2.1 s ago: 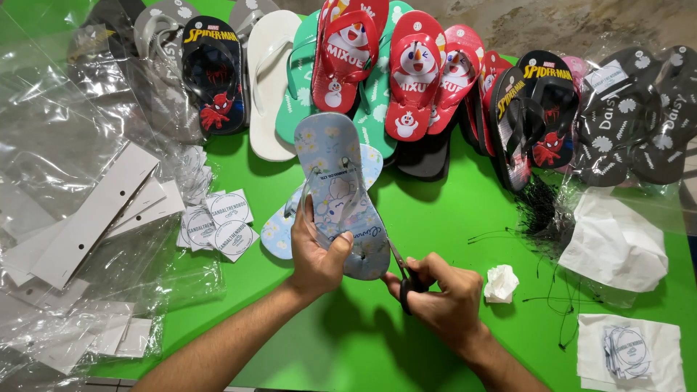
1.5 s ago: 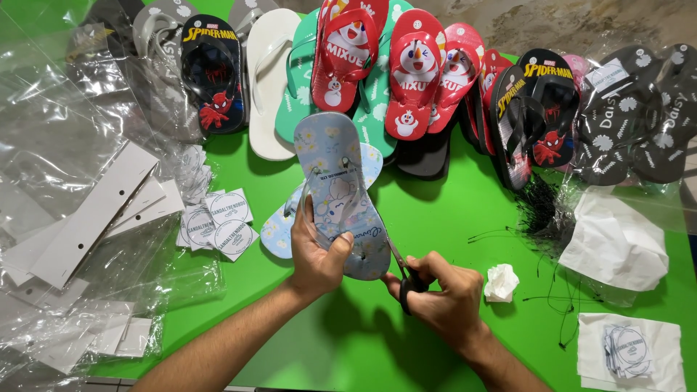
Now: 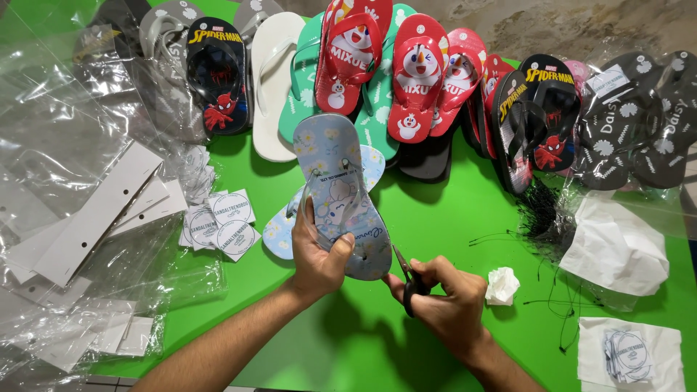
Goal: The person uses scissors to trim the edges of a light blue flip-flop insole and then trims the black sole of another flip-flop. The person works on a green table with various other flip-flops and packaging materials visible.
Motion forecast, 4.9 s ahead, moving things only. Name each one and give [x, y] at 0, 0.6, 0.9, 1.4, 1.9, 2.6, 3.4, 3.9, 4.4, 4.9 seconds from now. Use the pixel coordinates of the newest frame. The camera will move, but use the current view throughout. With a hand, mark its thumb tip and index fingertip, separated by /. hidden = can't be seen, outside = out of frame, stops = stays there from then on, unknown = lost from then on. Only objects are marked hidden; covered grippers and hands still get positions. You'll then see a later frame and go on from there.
light blue flip-flop with black sole: [340, 197] [350, 204] [352, 205] [352, 206] [349, 203] [353, 204] [354, 204] [355, 204] [355, 205] [349, 202]
left hand: [347, 235]/[337, 197] [352, 241]/[345, 204] [354, 243]/[348, 213] [356, 243]/[348, 216] [355, 241]/[344, 206] [355, 242]/[346, 217] [356, 242]/[346, 219] [357, 241]/[346, 219] [357, 242]/[346, 219] [353, 240]/[344, 213]
right hand: [390, 281]/[416, 273] [398, 278]/[414, 267] [400, 275]/[415, 268] [400, 269]/[421, 277] [400, 269]/[422, 278] [398, 273]/[418, 278] [398, 272]/[420, 279] [399, 269]/[416, 274] [403, 266]/[418, 278] [398, 272]/[415, 274]

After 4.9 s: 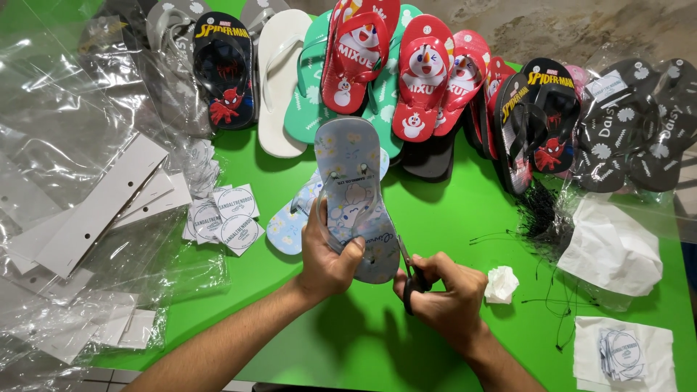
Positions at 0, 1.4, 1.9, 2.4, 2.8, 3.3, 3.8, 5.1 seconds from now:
light blue flip-flop with black sole: [354, 200] [355, 201] [357, 202] [349, 198] [347, 196] [343, 193] [341, 190] [368, 206]
black-handled scissors: [411, 272] [413, 273] [410, 274] [413, 271] [408, 273] [411, 271] [418, 285] [394, 293]
left hand: [358, 238]/[348, 211] [357, 238]/[351, 204] [359, 240]/[354, 207] [353, 235]/[347, 196] [352, 231]/[344, 189] [349, 226]/[339, 185] [349, 225]/[336, 182] [364, 246]/[346, 221]
right hand: [400, 271]/[417, 273] [399, 271]/[416, 267] [400, 274]/[416, 272] [399, 273]/[415, 264] [397, 275]/[410, 266] [396, 272]/[413, 262] [394, 288]/[415, 280] [371, 305]/[385, 311]

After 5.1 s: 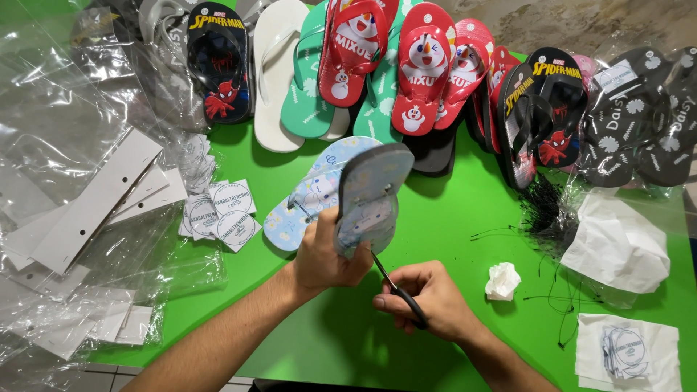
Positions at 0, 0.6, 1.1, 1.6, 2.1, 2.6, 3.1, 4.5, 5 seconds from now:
light blue flip-flop with black sole: [368, 200] [346, 186] [345, 190] [347, 198] [339, 184] [347, 195] [350, 203] [346, 180] [373, 183]
black-handled scissors: [395, 289] [393, 293] [394, 276] [401, 272] [401, 272] [402, 272] [406, 266] [406, 276] [404, 282]
left hand: [364, 242]/[347, 215] [353, 225]/[334, 206] [360, 231]/[337, 210] [373, 234]/[365, 212] [363, 222]/[334, 187] [372, 232]/[361, 204] [377, 236]/[355, 209] [361, 217]/[342, 173] [372, 225]/[363, 201]
right hand: [371, 301]/[386, 306] [371, 304]/[385, 303] [378, 290]/[382, 294] [385, 274]/[386, 288] [384, 283]/[390, 289] [387, 281]/[391, 288] [397, 267]/[392, 282] [391, 289]/[396, 296] [384, 294]/[394, 298]

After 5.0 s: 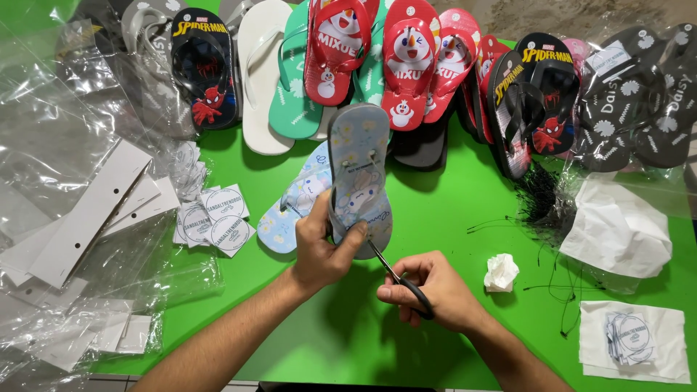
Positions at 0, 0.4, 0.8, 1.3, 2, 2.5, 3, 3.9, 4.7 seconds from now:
light blue flip-flop with black sole: [359, 182] [373, 188] [371, 182] [370, 192] [355, 217] [363, 228] [365, 221] [373, 212] [368, 206]
black-handled scissors: [396, 279] [397, 278] [398, 273] [397, 267] [391, 287] [402, 291] [403, 296] [397, 298] [417, 274]
left hand: [361, 224]/[350, 200] [367, 230]/[360, 197] [365, 220]/[361, 191] [367, 220]/[365, 198] [360, 248]/[353, 232] [363, 256]/[351, 232] [366, 257]/[355, 239] [371, 250]/[357, 222] [368, 236]/[358, 228]
right hand: [376, 292]/[387, 296] [376, 292]/[389, 296] [376, 285]/[391, 288] [377, 280]/[386, 279] [368, 300]/[384, 305] [378, 300]/[401, 309] [377, 312]/[399, 310] [372, 312]/[396, 317] [414, 271]/[411, 266]

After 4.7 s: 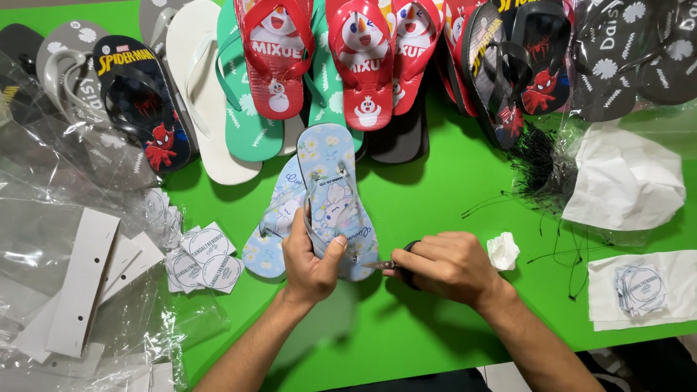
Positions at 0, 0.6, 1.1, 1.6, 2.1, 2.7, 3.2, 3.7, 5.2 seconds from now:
light blue flip-flop with black sole: [334, 201] [333, 197] [338, 198] [342, 201] [329, 198] [334, 200] [326, 205] [330, 201] [320, 199]
black-handled scissors: [399, 265] [397, 287] [396, 287] [394, 289] [392, 284] [399, 289] [390, 286] [397, 294] [394, 299]
left hand: [339, 235]/[329, 227] [342, 237]/[330, 217] [343, 241]/[333, 222] [348, 242]/[334, 218] [333, 234]/[325, 221] [344, 240]/[331, 227] [342, 244]/[323, 227] [337, 239]/[324, 199] [333, 240]/[304, 194]
right hand: [395, 262]/[392, 256] [380, 314]/[385, 302] [378, 312]/[383, 305] [369, 311]/[381, 303] [373, 296]/[383, 283] [383, 299]/[392, 310] [377, 285]/[377, 303] [391, 317]/[395, 317] [392, 301]/[387, 317]

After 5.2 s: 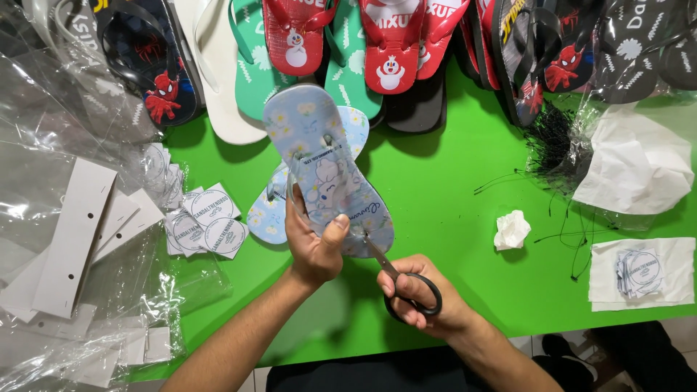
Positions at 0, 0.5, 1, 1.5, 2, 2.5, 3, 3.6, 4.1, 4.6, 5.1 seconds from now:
light blue flip-flop with black sole: [327, 172] [337, 175] [320, 172] [327, 182] [311, 176] [315, 200] [302, 231] [344, 199] [354, 191] [368, 194] [371, 194]
black-handled scissors: [397, 278] [401, 282] [402, 296] [406, 242] [415, 242] [436, 273] [423, 294] [422, 266] [426, 251] [426, 243] [423, 257]
left hand: [339, 216]/[310, 166] [343, 217]/[325, 171] [337, 217]/[308, 167] [351, 225]/[317, 180] [341, 218]/[302, 173] [350, 223]/[348, 169] [345, 224]/[376, 196] [366, 242]/[387, 216] [377, 263]/[397, 199] [360, 263]/[408, 228] [360, 273]/[394, 246]
right hand: [397, 279]/[388, 296] [379, 307]/[391, 297] [380, 324]/[386, 304] [370, 247]/[401, 207] [378, 249]/[398, 221] [407, 258]/[432, 252] [400, 275]/[419, 275] [381, 269]/[404, 252] [392, 249]/[415, 236] [392, 243]/[418, 229] [376, 257]/[405, 246]

